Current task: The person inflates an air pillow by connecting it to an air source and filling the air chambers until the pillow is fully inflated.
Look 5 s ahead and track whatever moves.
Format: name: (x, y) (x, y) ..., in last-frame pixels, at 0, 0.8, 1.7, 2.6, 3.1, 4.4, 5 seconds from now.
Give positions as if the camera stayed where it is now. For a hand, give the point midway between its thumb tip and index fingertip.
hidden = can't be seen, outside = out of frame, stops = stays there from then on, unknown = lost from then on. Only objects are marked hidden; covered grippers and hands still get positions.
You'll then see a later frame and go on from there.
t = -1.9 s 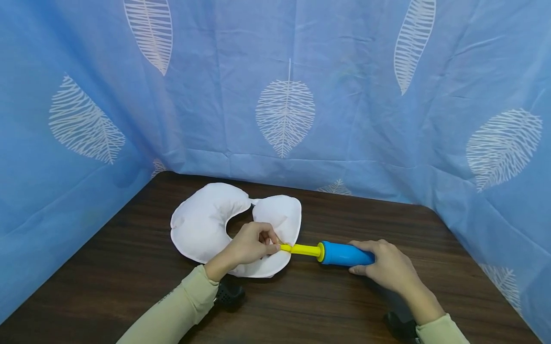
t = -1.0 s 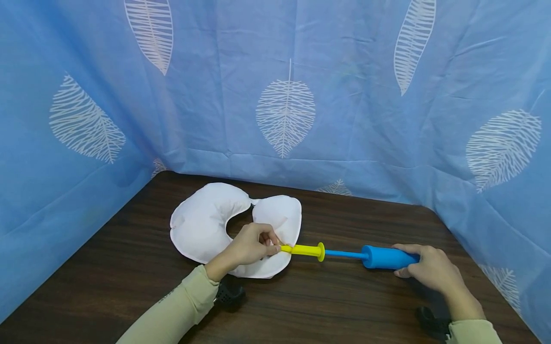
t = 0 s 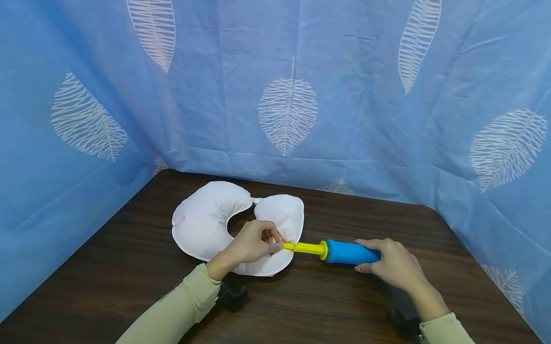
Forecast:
blue and yellow hand pump: (339, 252) (360, 253) (355, 252) (336, 249) (364, 253) (366, 252) (344, 247)
right hand: (361, 253) (387, 252) (382, 252) (355, 250) (392, 253) (392, 252) (370, 249)

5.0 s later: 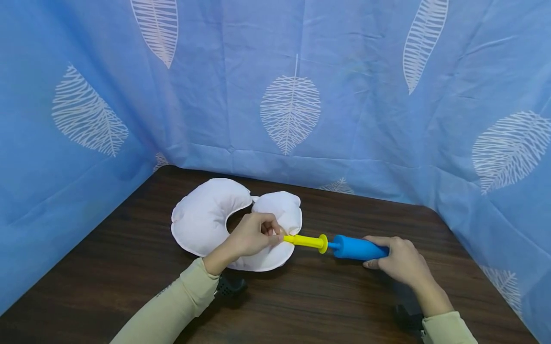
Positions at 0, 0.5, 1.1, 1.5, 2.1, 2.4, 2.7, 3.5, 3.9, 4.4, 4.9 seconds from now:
blue and yellow hand pump: (344, 247) (365, 251) (338, 246) (363, 249) (335, 247) (338, 248) (350, 248) (340, 248) (341, 249) (370, 252) (335, 248)
right hand: (370, 249) (392, 252) (360, 250) (391, 251) (354, 250) (358, 251) (378, 251) (367, 252) (367, 252) (401, 253) (356, 252)

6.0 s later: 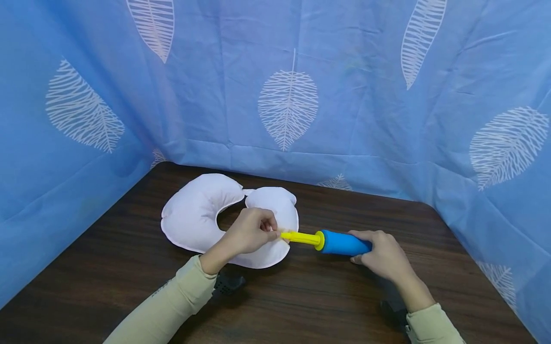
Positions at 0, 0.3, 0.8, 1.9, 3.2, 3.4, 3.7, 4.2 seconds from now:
blue and yellow hand pump: (336, 243) (333, 242) (340, 252) (391, 250) (403, 261) stops
right hand: (358, 244) (349, 244) (318, 249) (366, 238) (378, 246) (377, 246) (376, 244) (377, 241)

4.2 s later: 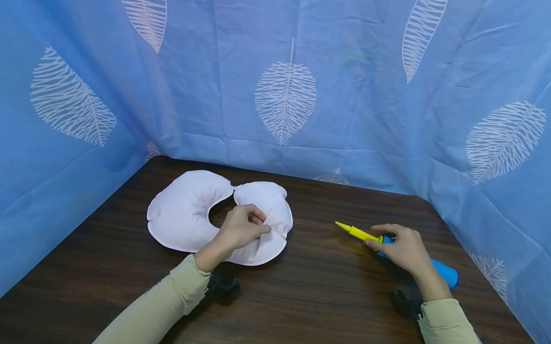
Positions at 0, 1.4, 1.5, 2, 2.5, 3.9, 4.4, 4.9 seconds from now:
right hand: (375, 236) (286, 228) (284, 229) (282, 223) (284, 225) (283, 228) (284, 233) (284, 236)

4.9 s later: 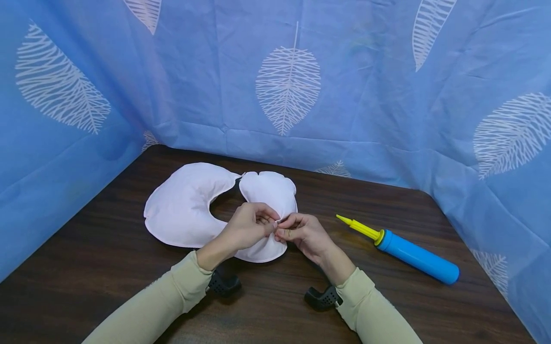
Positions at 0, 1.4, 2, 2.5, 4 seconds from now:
left hand: (284, 223) (286, 219) (281, 220) (280, 218) (284, 146)
right hand: (284, 230) (285, 226) (284, 226) (353, 225) (365, 179)

